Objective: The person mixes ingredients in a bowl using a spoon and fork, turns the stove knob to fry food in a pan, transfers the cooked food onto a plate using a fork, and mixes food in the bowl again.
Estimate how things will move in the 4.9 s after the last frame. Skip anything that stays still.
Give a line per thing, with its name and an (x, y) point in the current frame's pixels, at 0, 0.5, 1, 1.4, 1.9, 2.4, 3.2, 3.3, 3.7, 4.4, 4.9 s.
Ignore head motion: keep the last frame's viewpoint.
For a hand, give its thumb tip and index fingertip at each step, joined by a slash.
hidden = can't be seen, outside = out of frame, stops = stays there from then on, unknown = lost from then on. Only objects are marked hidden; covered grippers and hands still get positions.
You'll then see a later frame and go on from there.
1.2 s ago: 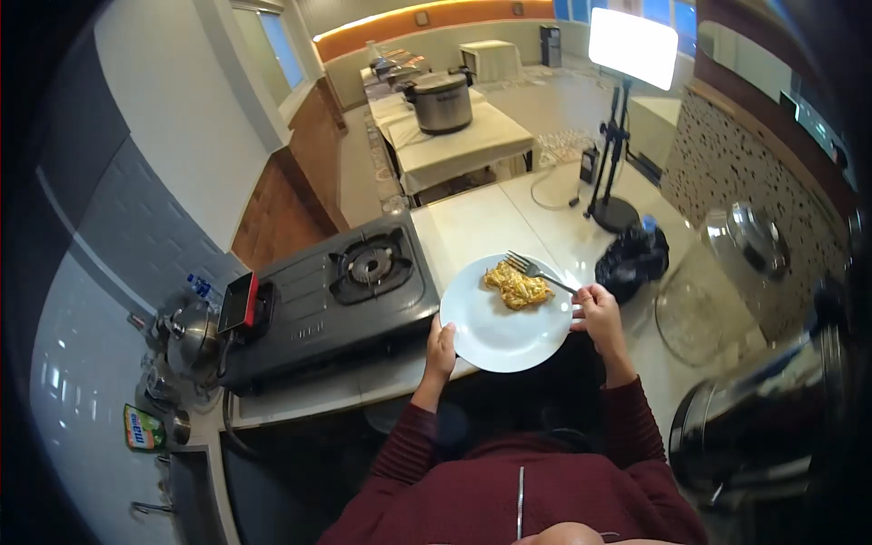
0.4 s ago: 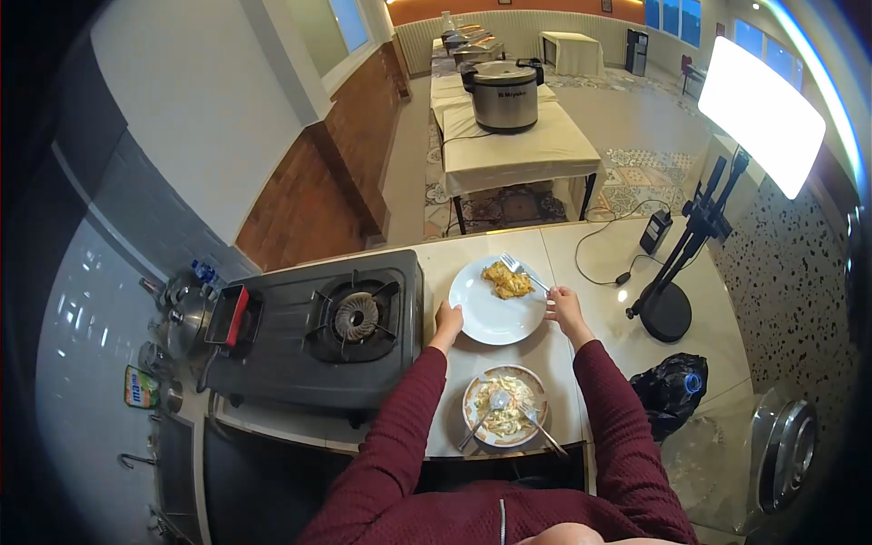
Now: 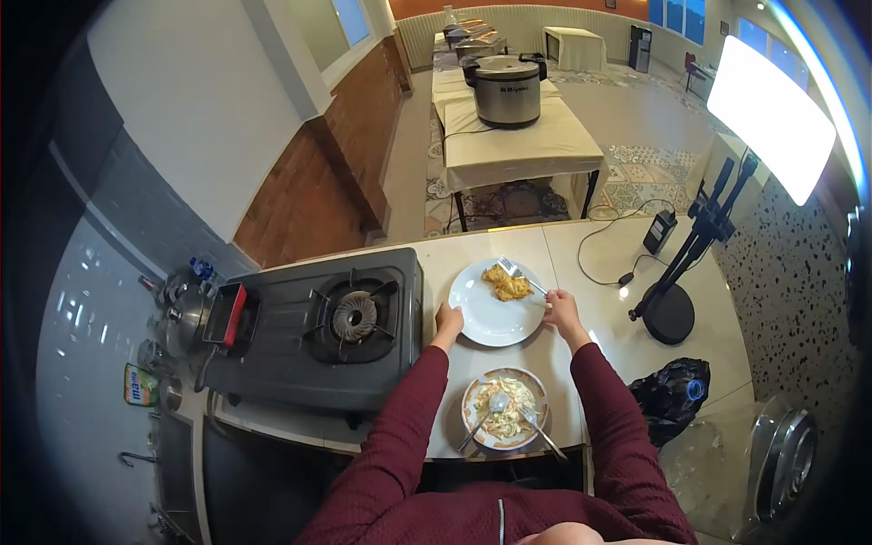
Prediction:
metal fork with thick handle: (526, 279) (540, 283) (536, 340) (534, 348) stops
metal spoon: (481, 424) (481, 424) (481, 424) (481, 424) (484, 419) (465, 414) (464, 415) (461, 411) (450, 406) (463, 408) (451, 408)
slim metal fork: (542, 433) (542, 433) (542, 433) (542, 433) (545, 437) (529, 424) (536, 422) (524, 427) (518, 417) (529, 418) (516, 423)
left hand: (459, 306)/(452, 305) (461, 306)/(442, 303) (429, 420)/(435, 408) (431, 464)/(439, 456) (458, 450)/(475, 442) (448, 426)/(453, 421) (452, 416)/(455, 417) (444, 414)/(446, 416) (429, 410)/(430, 411) (445, 410)/(447, 413) (428, 413)/(426, 414)
right hand: (549, 291)/(545, 296) (559, 296)/(554, 299) (566, 354)/(567, 346) (562, 367)/(561, 355) (550, 459)/(569, 438) (529, 436)/(530, 432) (554, 428)/(546, 427) (538, 435)/(534, 434) (524, 431)/(526, 427) (547, 423)/(541, 423) (525, 436)/(527, 436)

